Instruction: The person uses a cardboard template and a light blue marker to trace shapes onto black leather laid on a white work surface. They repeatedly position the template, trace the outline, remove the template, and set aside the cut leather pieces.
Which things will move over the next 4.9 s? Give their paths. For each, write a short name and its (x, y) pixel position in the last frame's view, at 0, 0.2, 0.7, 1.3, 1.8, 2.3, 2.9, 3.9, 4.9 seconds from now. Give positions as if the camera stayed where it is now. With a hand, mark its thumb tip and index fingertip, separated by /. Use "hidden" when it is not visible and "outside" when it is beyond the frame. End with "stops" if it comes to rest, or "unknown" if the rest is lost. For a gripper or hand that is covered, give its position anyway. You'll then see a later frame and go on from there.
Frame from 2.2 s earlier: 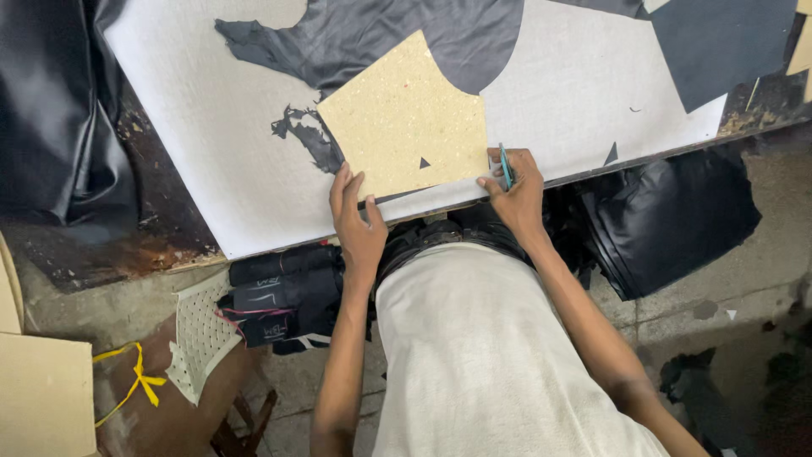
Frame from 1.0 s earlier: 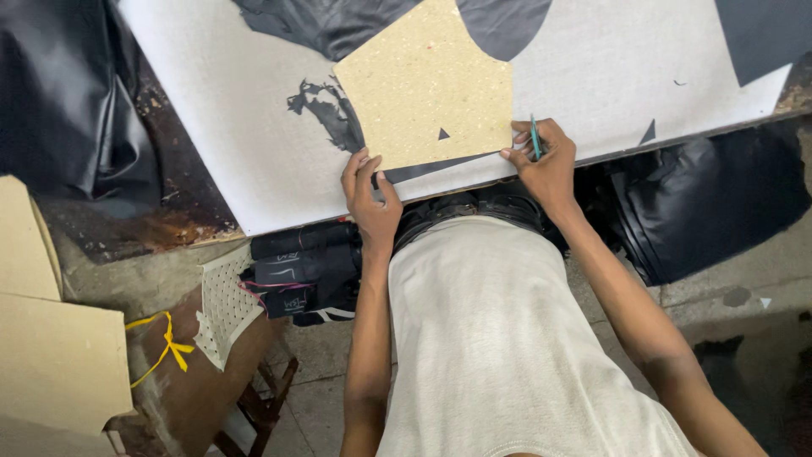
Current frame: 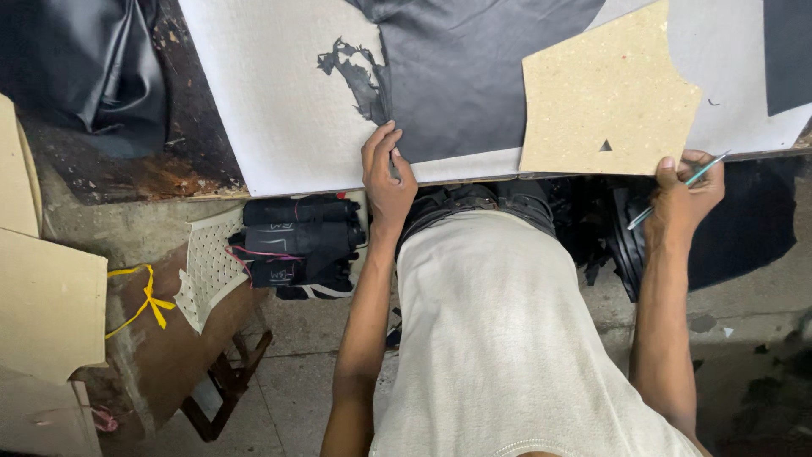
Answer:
yellow cardboard template with triangular hole: (606, 95) (554, 81) (483, 69) (474, 64) (470, 75) (490, 89) (543, 79) (542, 73) (569, 65)
light blue cutting knife: (685, 185) (640, 170) (533, 83) (444, 43) (434, 47) (454, 63) (634, 148) (640, 139) (676, 158)
ragged black leather hide: (457, 63) (434, 55) outside (456, 2) (433, 14) outside outside stops
left hand: (394, 152)/(399, 133) (397, 141)/(402, 123) (397, 37)/(388, 42) (354, 43)/(359, 50) (353, 38)/(358, 43) (374, 39)/(369, 50) (482, 105)/(472, 73) (485, 156)/(476, 128) (504, 147)/(501, 120)
right hand: (660, 161)/(678, 156) (612, 148)/(627, 143) (517, 81)/(526, 62) (445, 31)/outside (444, 44)/outside (468, 56)/(451, 8) (600, 153)/(618, 128) (596, 148)/(618, 121) (627, 154)/(635, 143)

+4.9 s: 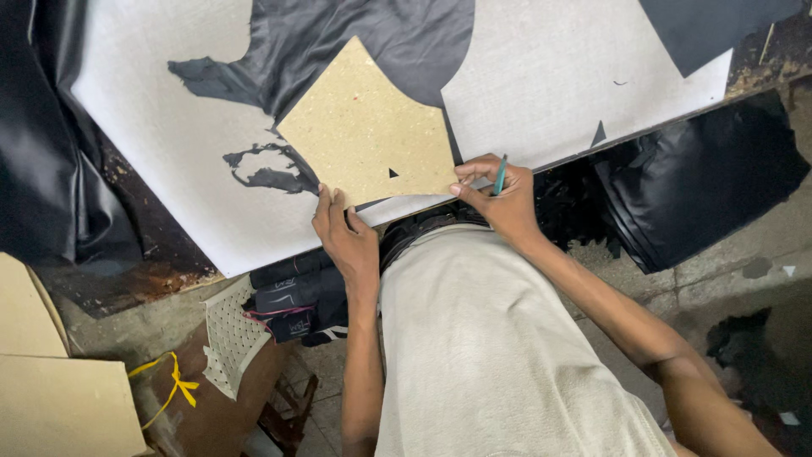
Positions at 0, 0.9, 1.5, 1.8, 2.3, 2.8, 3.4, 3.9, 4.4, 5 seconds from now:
yellow cardboard template with triangular hole: (368, 129) (345, 136) (325, 153) (326, 158) (342, 156) (342, 152) (346, 150) (352, 143) (360, 157) (335, 157)
light blue cutting knife: (500, 176) (447, 159) (305, 164) (305, 168) (313, 164) (308, 164) (317, 163) (315, 159) (322, 165) (280, 190)
ragged black leather hide: (368, 25) (368, 25) (294, 81) (328, 70) (331, 53) (314, 64) (295, 104) (280, 96) (297, 61) (252, 105)
left hand: (350, 213)/(338, 192) (300, 209)/(288, 194) (229, 158)/(218, 161) (236, 167)/(230, 167) (239, 164)/(236, 167) (238, 160)/(256, 175) (247, 164)/(252, 172) (252, 161)/(251, 166) (226, 184)/(219, 184) (299, 224)/(293, 226)
right hand: (454, 187)/(457, 175) (428, 150)/(417, 141) (305, 146)/(291, 118) (307, 149)/(289, 119) (327, 150)/(303, 118) (321, 142)/(299, 116) (333, 152)/(308, 115) (323, 130)/(316, 118) (335, 152)/(316, 123) (275, 177)/(267, 147)

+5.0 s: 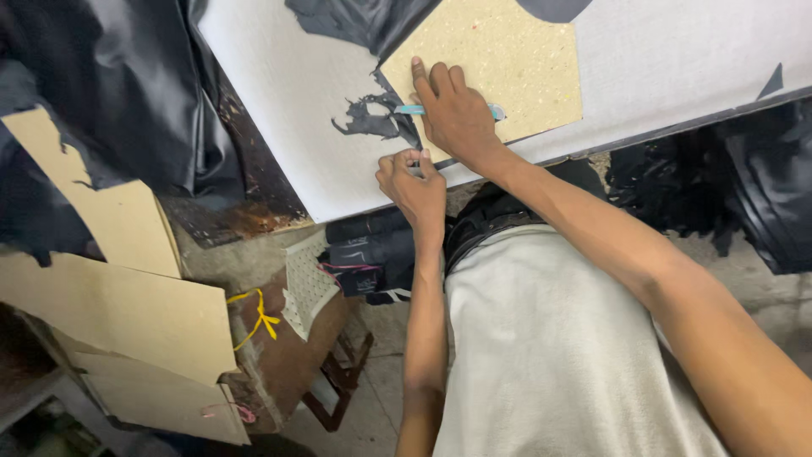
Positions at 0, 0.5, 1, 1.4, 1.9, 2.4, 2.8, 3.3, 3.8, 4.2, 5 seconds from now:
yellow cardboard template with triangular hole: (488, 74) (487, 85) (494, 85) (502, 83) (479, 70) (493, 55) (499, 48) (504, 47) (479, 54) (463, 64) (463, 63)
light blue cutting knife: (419, 110) (412, 100) (414, 93) (413, 87) (589, 87) (637, 71) (638, 84) (652, 83) (555, 32) outside outside
ragged black leather hide: (381, 19) (361, 106) (363, 114) (376, 104) outside stops
left hand: (427, 154)/(420, 156) (409, 143)/(403, 143) (413, 135)/(410, 138) (412, 137)/(407, 131) (445, 149)/(441, 131) (444, 150)/(443, 135) (449, 148)/(448, 134) (451, 149)/(453, 134) (508, 118)/(456, 82) (516, 124)/(467, 72) (520, 126)/(464, 67)
right hand: (415, 96)/(416, 57) (418, 85)/(413, 65) (424, 86)/(420, 79) (422, 84)/(422, 75) (542, 93)/(558, 62) (585, 86)/(599, 58) (590, 97)/(606, 57) (594, 94)/(609, 63) (567, 53)/(551, 15) (400, 65)/(351, 53) outside

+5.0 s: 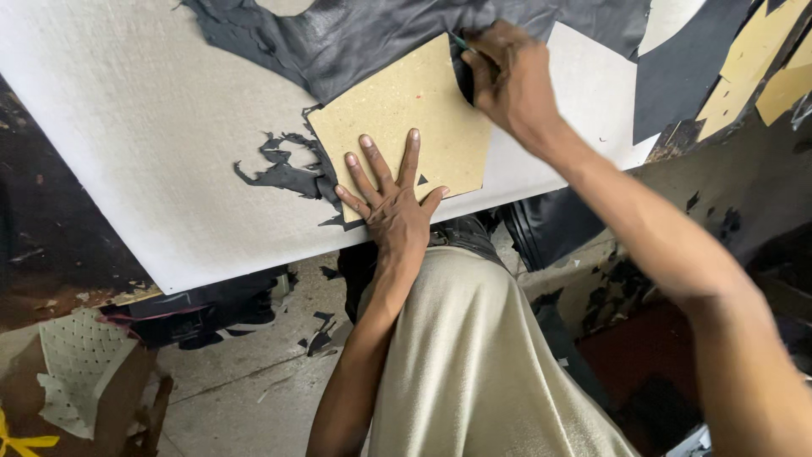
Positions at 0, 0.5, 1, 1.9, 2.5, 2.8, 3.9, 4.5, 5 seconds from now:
yellow cardboard template with triangular hole: (403, 129) (406, 117) (415, 119) (402, 122) (419, 119) (418, 124) (402, 124) (417, 147) (439, 145)
light blue cutting knife: (462, 43) (487, 72) (508, 96) hidden hidden hidden (324, 140) (374, 259) (461, 213)
left hand: (445, 193)/(413, 136) (456, 186)/(417, 121) (452, 184)/(416, 113) (453, 176)/(421, 100) (446, 167)/(419, 88) (442, 165)/(417, 90) (386, 138)/(390, 86) (405, 122)/(410, 100) (394, 131)/(390, 130)
right hand: (474, 57)/(468, 40) (500, 119)/(491, 92) (517, 109)/(512, 96) (463, 83)/(462, 57) (501, 97)/(492, 80) (504, 94)/(501, 86) (336, 160)/(326, 132) (366, 246)/(365, 226) (416, 230)/(397, 218)

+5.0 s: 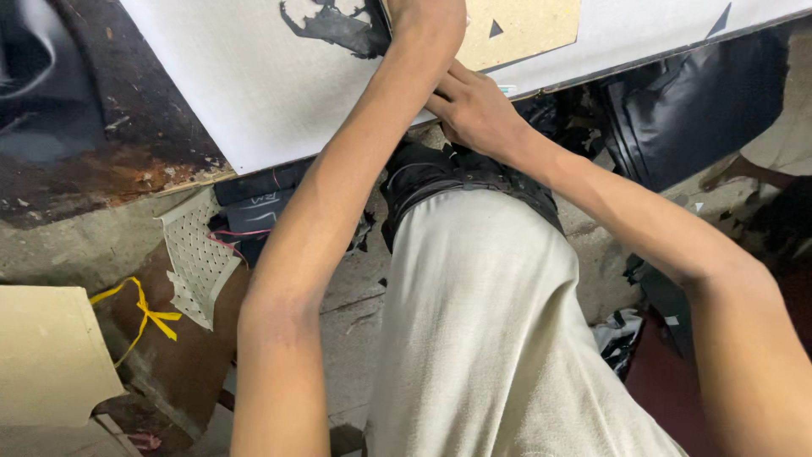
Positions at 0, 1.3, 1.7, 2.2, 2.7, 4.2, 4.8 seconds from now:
yellow cardboard template with triangular hole: (501, 23) outside outside (314, 215) (80, 404) (244, 307) hidden
light blue cutting knife: (502, 90) (611, 15) (613, 49) outside (674, 22) outside outside
black leather panel: hidden hidden (552, 37) (463, 2) (541, 53) (632, 9) (611, 20)
left hand: (445, 6)/(441, 5) (478, 12)/outside (434, 54)/(392, 14) (335, 241)/(328, 224) (202, 293)/(195, 289) (555, 41)/(522, 2) (545, 67)/(537, 43)
right hand: (448, 114)/(423, 93) (609, 9)/outside (618, 67)/(612, 52) (542, 14)/(570, 9) (624, 64)/(651, 62) outside outside

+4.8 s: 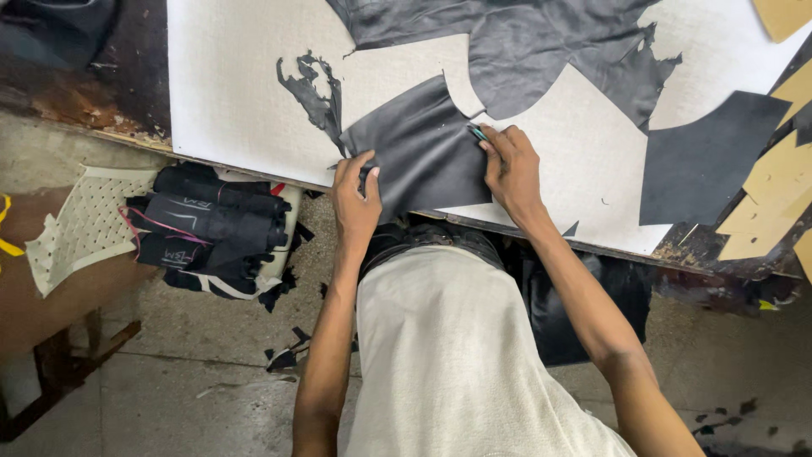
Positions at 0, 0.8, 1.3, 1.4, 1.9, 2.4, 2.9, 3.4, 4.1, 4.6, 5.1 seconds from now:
light blue cutting knife: (478, 133) (521, 130) (658, 177) (667, 178) (447, 166) (397, 205) (476, 203) (596, 222) outside (658, 139) (585, 235)
ragged black leather hide: (539, 36) (539, 36) (539, 36) (539, 36) (539, 36) (539, 36) (539, 36) (539, 36) (539, 36) (552, 58) (524, 150)
black leather panel: (416, 152) (412, 158) (376, 156) (386, 159) (354, 167) (354, 167) (387, 170) (526, 205) outside hidden hidden
black leather panel: (704, 163) (704, 163) (692, 162) (693, 171) (459, 145) (361, 156) (383, 172) (528, 203) outside hidden hidden
small tattered black leather scrap: (315, 94) (315, 94) (315, 94) (315, 94) (293, 101) (156, 208) hidden hidden hidden hidden hidden
left hand: (376, 168)/(372, 148) (357, 173)/(351, 153) (432, 165)/(431, 128) (380, 153)/(371, 117) (281, 129)/(251, 103) (168, 223)/(152, 210) (376, 251)/(397, 207) (388, 210)/(383, 179) (375, 219)/(366, 198) (375, 78)/(357, 76) (358, 99)/(340, 79)
right hand: (488, 141)/(485, 123) (539, 144)/(532, 130) (644, 185)/(657, 179) (657, 189)/(662, 185) (428, 156)/(433, 143) (375, 200)/(394, 174) (429, 197)/(466, 202) (578, 225)/(588, 200) outside (627, 137)/(637, 159) (573, 217)/(581, 213)

